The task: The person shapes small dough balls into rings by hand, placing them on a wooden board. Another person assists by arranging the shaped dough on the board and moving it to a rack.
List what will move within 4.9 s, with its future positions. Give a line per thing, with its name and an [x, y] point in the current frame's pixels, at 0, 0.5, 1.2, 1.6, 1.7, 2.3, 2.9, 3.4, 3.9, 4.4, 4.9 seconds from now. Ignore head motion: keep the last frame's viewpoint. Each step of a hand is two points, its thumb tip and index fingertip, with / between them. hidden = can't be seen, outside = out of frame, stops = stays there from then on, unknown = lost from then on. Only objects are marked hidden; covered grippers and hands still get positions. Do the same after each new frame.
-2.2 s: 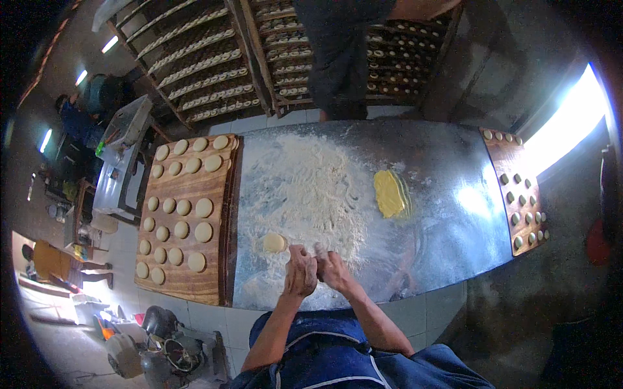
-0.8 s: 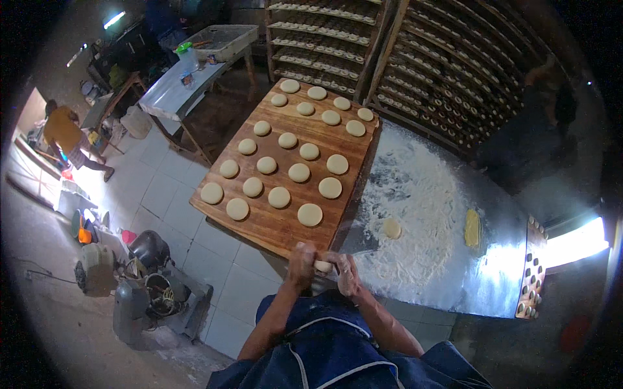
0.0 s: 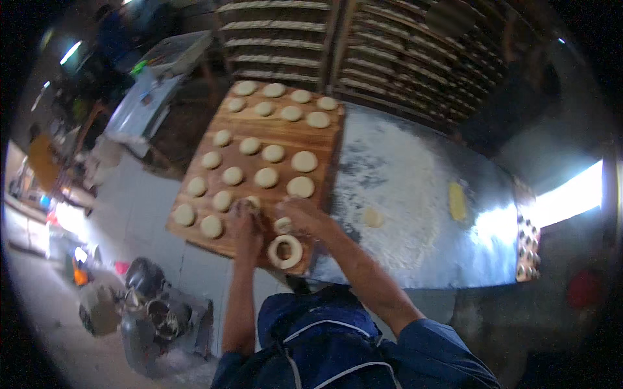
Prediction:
pale dough piece: [250, 205] [362, 226] [414, 242] [399, 246] [401, 249] [375, 238] [328, 246] [292, 219] stops
pale dough piece: [283, 225] [411, 241] hidden hidden hidden hidden [393, 243] stops
left hand: [255, 217]/[249, 209] [360, 231]/[354, 214] [408, 242]/[401, 233] [379, 243]/[380, 233] [390, 239]/[385, 236] [372, 228]/[368, 230] [328, 241]/[325, 236] [280, 204]/[276, 206] [281, 219]/[272, 207] [288, 212]/[284, 202] [216, 226]/[206, 218]
right hand: [284, 227]/[279, 210] [405, 244]/[409, 236] [412, 255]/[414, 236] [413, 233]/[398, 238] [405, 234]/[393, 238] [381, 233]/[377, 223] [342, 240]/[333, 241] [306, 220]/[318, 198] [300, 193]/[299, 176] [302, 208]/[305, 193] [298, 196]/[297, 183]

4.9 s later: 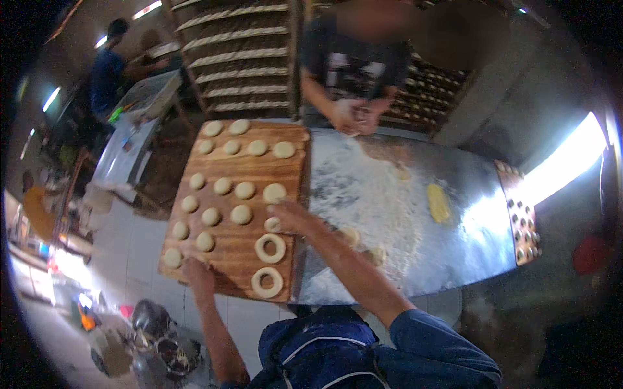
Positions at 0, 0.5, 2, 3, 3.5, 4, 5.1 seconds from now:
pale dough piece: [198, 265] [346, 234] [383, 243] [308, 267] [264, 289] [234, 280] [234, 280]
pale dough piece: [274, 224] [392, 231] [378, 212] stops
pale dough piece: [205, 241] [205, 241] [205, 241] [205, 241] [205, 241] [205, 241] [360, 238]
pale dough piece: [241, 214] [241, 214] [241, 214] [241, 214] [241, 214] [241, 214] [395, 240]
left hand: [206, 262]/[196, 256] [344, 239]/[336, 224] [367, 230]/[370, 237] [286, 255]/[295, 264] [252, 274]/[258, 279] [232, 275]/[225, 270] [359, 244]/[353, 232]
right hand: [277, 226]/[275, 213] [393, 233]/[396, 223] [373, 251]/[374, 231] [316, 271]/[313, 259] [265, 291]/[266, 287] [247, 232]/[244, 210] [396, 238]/[399, 230]

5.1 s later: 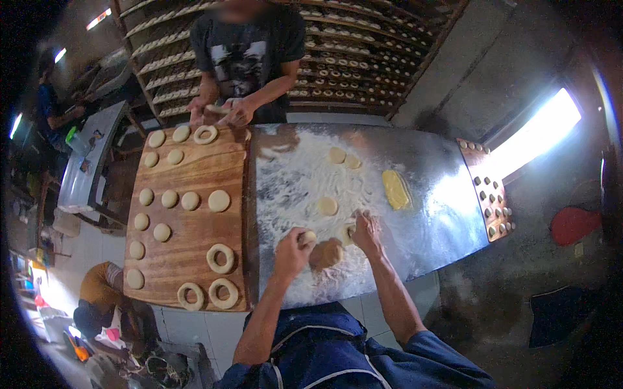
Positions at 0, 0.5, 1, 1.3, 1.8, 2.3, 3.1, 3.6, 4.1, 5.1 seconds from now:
pale dough piece: [307, 238] [350, 235] [350, 240] [334, 246] [298, 258] [251, 267] [188, 258] stops
pale dough piece: [349, 232] hidden hidden hidden [331, 236] stops
pale dough piece: [163, 231] [163, 231] [163, 231] [163, 231] [163, 231] [163, 231] [163, 231] [163, 231] [195, 232] [353, 231]
pale dough piece: [219, 200] [219, 200] [219, 200] [219, 200] [219, 200] [219, 200] [219, 200] [224, 202] [312, 224] [318, 212]
left hand: [308, 244]/[300, 232] [348, 237]/[344, 234] [343, 238]/[343, 231] [323, 235]/[322, 238] [273, 251]/[281, 253] [237, 258]/[238, 264] [174, 250]/[177, 256] [177, 251]/[172, 250] [201, 226]/[191, 221] [352, 233]/[347, 220]
right hand: [350, 230]/[353, 222] [353, 241]/[361, 226] [358, 226]/[348, 238] [337, 241]/[334, 236] [302, 250]/[297, 251] [255, 269]/[255, 262] [197, 257]/[202, 238] [224, 209]/[232, 192] [313, 226]/[313, 218] [360, 233]/[352, 220]

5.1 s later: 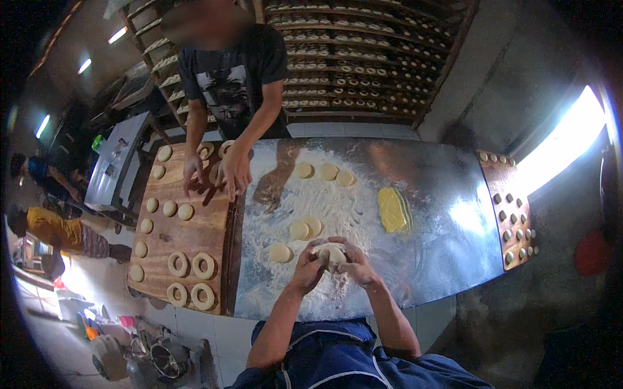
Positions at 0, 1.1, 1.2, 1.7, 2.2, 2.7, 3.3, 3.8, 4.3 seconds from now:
pale dough piece: [331, 255] [263, 256] [263, 255] [190, 275] [158, 293] [158, 284] stops
pale dough piece: [136, 272] [136, 272] [136, 272] [136, 272] [136, 272] [136, 272] [141, 278] [296, 262] hidden
pale dough piece: [140, 249] [140, 249] [140, 249] [140, 249] [140, 249] [140, 249] [154, 262] [343, 239] [323, 249]
left hand: [330, 256]/[329, 242] [253, 246]/[259, 251] [246, 246]/[254, 251] [187, 267]/[194, 267] [154, 282]/[163, 284] [158, 281]/[155, 282] [146, 274]/[137, 270] [300, 273]/[295, 255] [323, 253]/[321, 247]
right hand: [338, 257]/[334, 243] [273, 250]/[275, 242] [269, 248]/[269, 243] [203, 282]/[196, 268] [153, 290]/[160, 291] [157, 260]/[154, 245] [162, 267]/[159, 256] [348, 236]/[352, 230] [327, 254]/[339, 238]

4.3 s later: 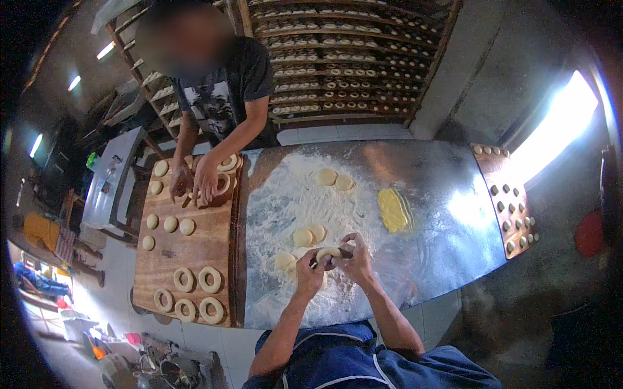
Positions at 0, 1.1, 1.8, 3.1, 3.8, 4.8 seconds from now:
pale dough piece: [303, 237] [303, 237] [303, 237] [303, 237] [341, 245] [326, 263]
pale dough piece: [329, 253] [303, 270] [245, 274] [169, 271] [163, 269] [163, 269]
left hand: [329, 257]/[326, 251] [277, 257]/[293, 264] [214, 263]/[226, 272] [162, 267]/[157, 266] [284, 269]/[279, 262] [317, 266]/[316, 253]
right hand: [333, 258]/[343, 241] [306, 270]/[310, 255] [255, 280]/[247, 264] [278, 265]/[282, 251] [345, 246]/[349, 237] [339, 254]/[335, 255]

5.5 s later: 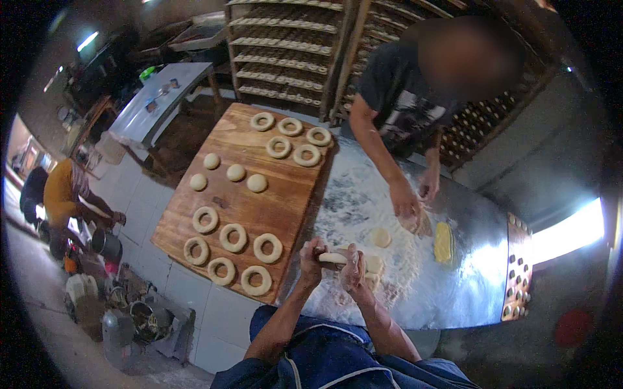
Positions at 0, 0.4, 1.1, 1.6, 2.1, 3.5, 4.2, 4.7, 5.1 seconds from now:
pale dough piece: [381, 237] [381, 237] [381, 237] [381, 237] [381, 237] [368, 259] [303, 241] [224, 230] [193, 212]
pale dough piece: [332, 258] [274, 243] [200, 248] [178, 238] [173, 227] [169, 235] stops
left hand: [308, 239]/[320, 247] [271, 229]/[269, 240] [195, 240]/[202, 242] [166, 233]/[163, 234] [185, 218]/[175, 209] [358, 244]/[358, 247] [290, 229]/[286, 235] [201, 216]/[206, 224] [177, 205]/[173, 206]
right hand: [340, 260]/[340, 250] [279, 251]/[277, 242] [196, 245]/[202, 249] [200, 243]/[199, 215] [388, 252]/[394, 246] [392, 245]/[371, 254] [308, 232]/[301, 244] [215, 227]/[220, 227] [203, 210]/[209, 189]

